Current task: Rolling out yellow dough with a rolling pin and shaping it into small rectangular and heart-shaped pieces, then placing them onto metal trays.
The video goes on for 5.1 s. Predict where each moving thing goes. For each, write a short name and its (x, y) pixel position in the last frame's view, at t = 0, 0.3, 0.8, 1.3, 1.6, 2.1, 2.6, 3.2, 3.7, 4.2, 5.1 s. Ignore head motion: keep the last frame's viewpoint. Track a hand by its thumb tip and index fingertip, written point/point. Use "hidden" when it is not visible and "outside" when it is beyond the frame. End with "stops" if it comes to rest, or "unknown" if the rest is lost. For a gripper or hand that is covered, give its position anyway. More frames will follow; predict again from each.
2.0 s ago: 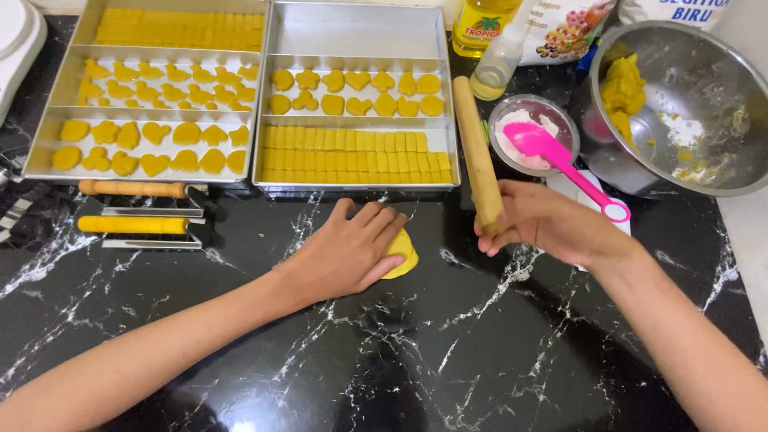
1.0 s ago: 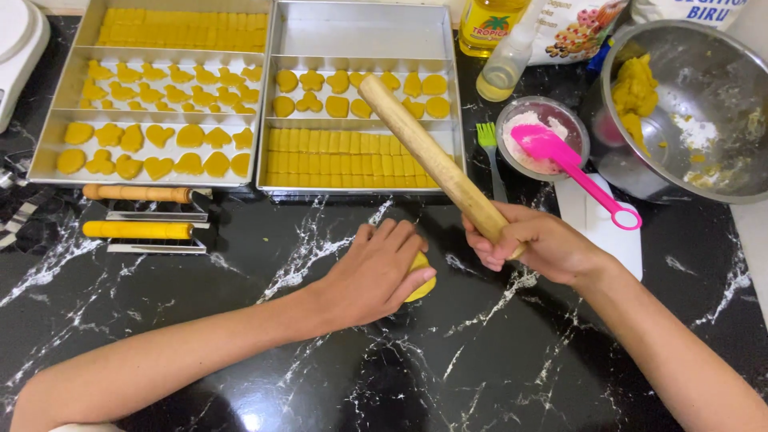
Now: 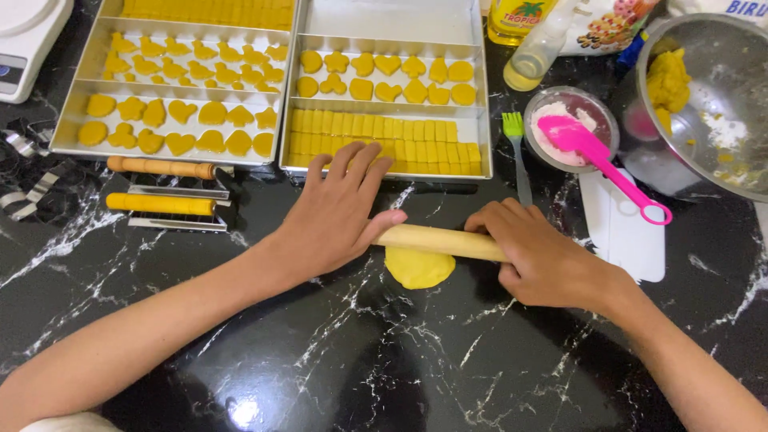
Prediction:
wooden rolling pin: (426, 240) (411, 241) (412, 243) (409, 268) (405, 292) (413, 244) (416, 213) (414, 285) (419, 279) (412, 211) (419, 295)
piece of yellow dough: (420, 262) (415, 263) (414, 261) (412, 257) (411, 261) (412, 260) (418, 245) (413, 258) (415, 257) stops
left hand: (401, 217)/(384, 156) (402, 239)/(406, 160) (407, 235)/(408, 166) (399, 280)/(395, 210) (393, 311)/(393, 241) (394, 209)/(382, 141) (398, 161)/(385, 91) (382, 297)/(388, 237) (386, 285)/(394, 225) (389, 163)/(387, 97) (378, 333)/(382, 271)
right hand: (504, 274)/(469, 232) (441, 233)/(442, 175) (447, 217)/(451, 160) (447, 266)/(435, 218) (451, 309)/(440, 260) (448, 215)/(454, 159) (450, 168)/(466, 109) (460, 305)/(447, 254) (461, 298)/(455, 242) (454, 173)/(459, 112) (474, 331)/(458, 278)

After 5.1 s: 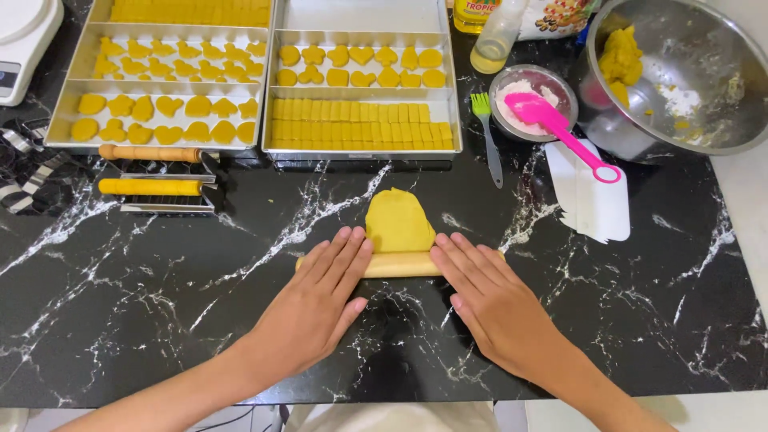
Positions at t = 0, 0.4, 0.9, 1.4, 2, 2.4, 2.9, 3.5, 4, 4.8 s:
wooden rolling pin: (401, 264) (398, 217) (395, 193) (396, 241) (398, 240) (394, 183) (395, 216) (394, 250) (399, 188) (395, 229)
left hand: (364, 302)/(365, 243) (365, 203)/(363, 143) (369, 167)/(362, 102) (358, 263)/(359, 212) (367, 255)/(361, 194) (369, 147)/(363, 84) (359, 221)/(367, 172) (353, 277)/(357, 220) (357, 163)/(375, 113) (351, 243)/(355, 203)
right hand: (454, 296)/(437, 246) (432, 208)/(434, 153) (427, 169)/(430, 110) (435, 263)/(423, 216) (434, 269)/(426, 210) (423, 156)/(428, 96) (433, 223)/(421, 181) (440, 287)/(423, 235) (438, 166)/(430, 117) (440, 257)/(426, 209)

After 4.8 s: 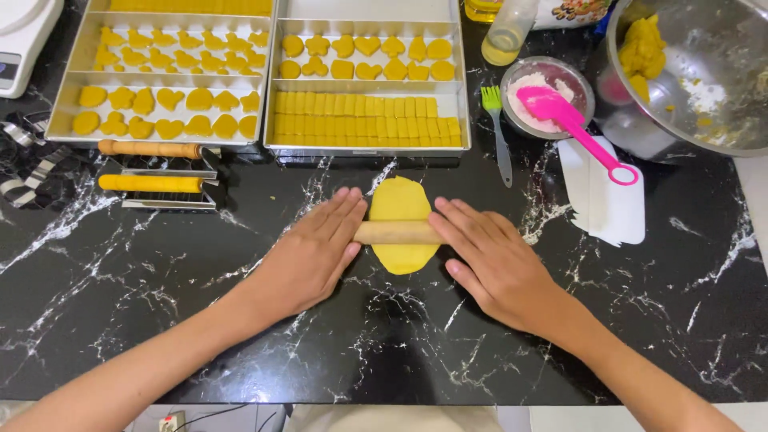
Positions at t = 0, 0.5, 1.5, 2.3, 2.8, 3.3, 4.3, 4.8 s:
wooden rolling pin: (402, 233) (410, 259) (408, 197) (412, 193) (466, 72) (480, 113) (482, 100) (479, 96)
left hand: (355, 246)/(360, 204) (357, 302)/(359, 247) (370, 195)/(372, 134) (368, 188)/(366, 129) (368, 202)/(389, 171) (366, 210)/(387, 193) stops
right hand: (449, 263)/(434, 213) (466, 319)/(443, 271) (441, 208)/(439, 147) (444, 216)/(456, 186) (499, 148)/(499, 151) (503, 151)/(495, 140) (469, 170)/(498, 133) (475, 188)/(483, 161)

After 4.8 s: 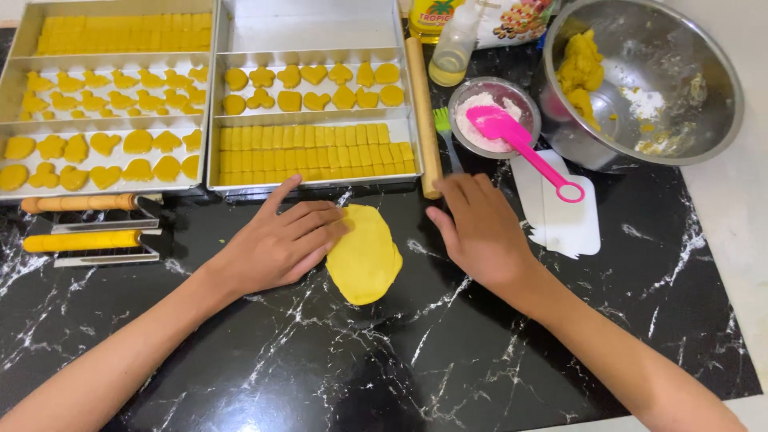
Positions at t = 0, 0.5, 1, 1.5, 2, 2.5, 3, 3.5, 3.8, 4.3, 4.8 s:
white rounded dough scraper: (569, 212) (569, 212) (562, 214) (519, 239) (542, 256) (503, 244) (482, 218) (410, 219) (398, 224) (392, 248) (435, 216)
white angular dough scraper: (529, 192) (529, 192) (529, 192) (491, 202) (500, 204) (508, 187) (508, 187) (495, 211) (497, 200) (482, 193) (482, 193)
white serrated scraper: hidden hidden hidden hidden hidden (576, 248) (576, 248) (545, 224) (546, 205) (534, 215) (534, 215)
left hand: (326, 245)/(347, 224) (455, 269)/(471, 250) (511, 254)/(522, 211) (471, 276)/(472, 238) (469, 265)/(475, 232) (465, 243)/(459, 229) (436, 207)/(431, 207) (374, 186)/(364, 189) (362, 190)/(354, 194) (373, 218)/(364, 217) (369, 265)/(348, 255)
right hand: (433, 213)/(437, 185) (513, 250)/(534, 252) (553, 238)/(565, 180) (515, 266)/(540, 203) (551, 239)/(547, 252) (528, 233)/(512, 245) (529, 264)/(510, 274) (498, 259)/(524, 234) (509, 247)/(531, 234) (397, 251)/(400, 235) (440, 221)/(430, 155)

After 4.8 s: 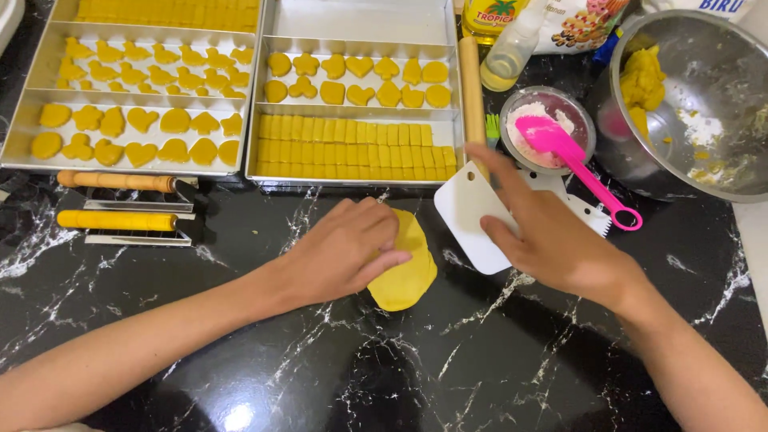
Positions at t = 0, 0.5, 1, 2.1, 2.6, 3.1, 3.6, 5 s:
piece of yellow dough: (402, 260) (406, 259) (406, 259) (394, 259) (394, 275) (390, 276) (398, 277) (403, 266)
white rounded dough scraper: (480, 220) (468, 252) (458, 263) (441, 261) (519, 267) (533, 255) stops
left hand: (404, 263)/(383, 251) (415, 287)/(427, 243) (411, 284)/(423, 250) (407, 294)/(423, 250) (411, 289)/(410, 254) (402, 277)/(406, 262) (403, 268)/(391, 258) (391, 253)/(387, 241)
right hand: (483, 224)/(477, 156) (460, 247)/(474, 237) (444, 277)/(485, 268) (445, 280)/(476, 268) (531, 282)/(514, 279) (574, 241)/(538, 230) (410, 291)/(416, 260) (425, 254)/(426, 248)

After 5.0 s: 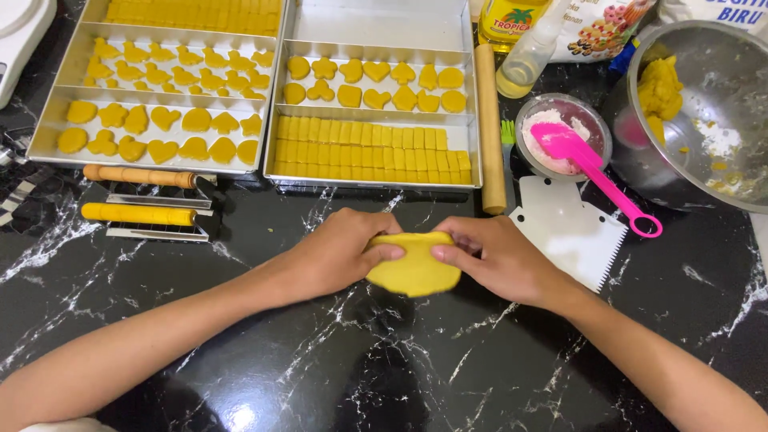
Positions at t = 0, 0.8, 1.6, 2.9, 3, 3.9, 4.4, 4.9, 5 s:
wooden rolling pin: (490, 128) (490, 128) (495, 133) (413, 259) (413, 259) (412, 290) (410, 255) (407, 228) (408, 226)
left hand: (401, 252)/(397, 240) (399, 253)/(400, 230) (420, 304)/(450, 249) (394, 227)/(390, 163) (396, 231)/(396, 169) (391, 280)/(389, 214) (390, 233)/(379, 163) (377, 170)/(357, 96) (380, 173)/(363, 101)
right hand: (435, 253)/(436, 248) (450, 237)/(459, 224) (493, 192)/(501, 154) (450, 233)/(449, 190) (442, 230)/(447, 183) (444, 276)/(446, 216) (444, 228)/(449, 167) (453, 165)/(467, 101) (454, 163)/(468, 99)

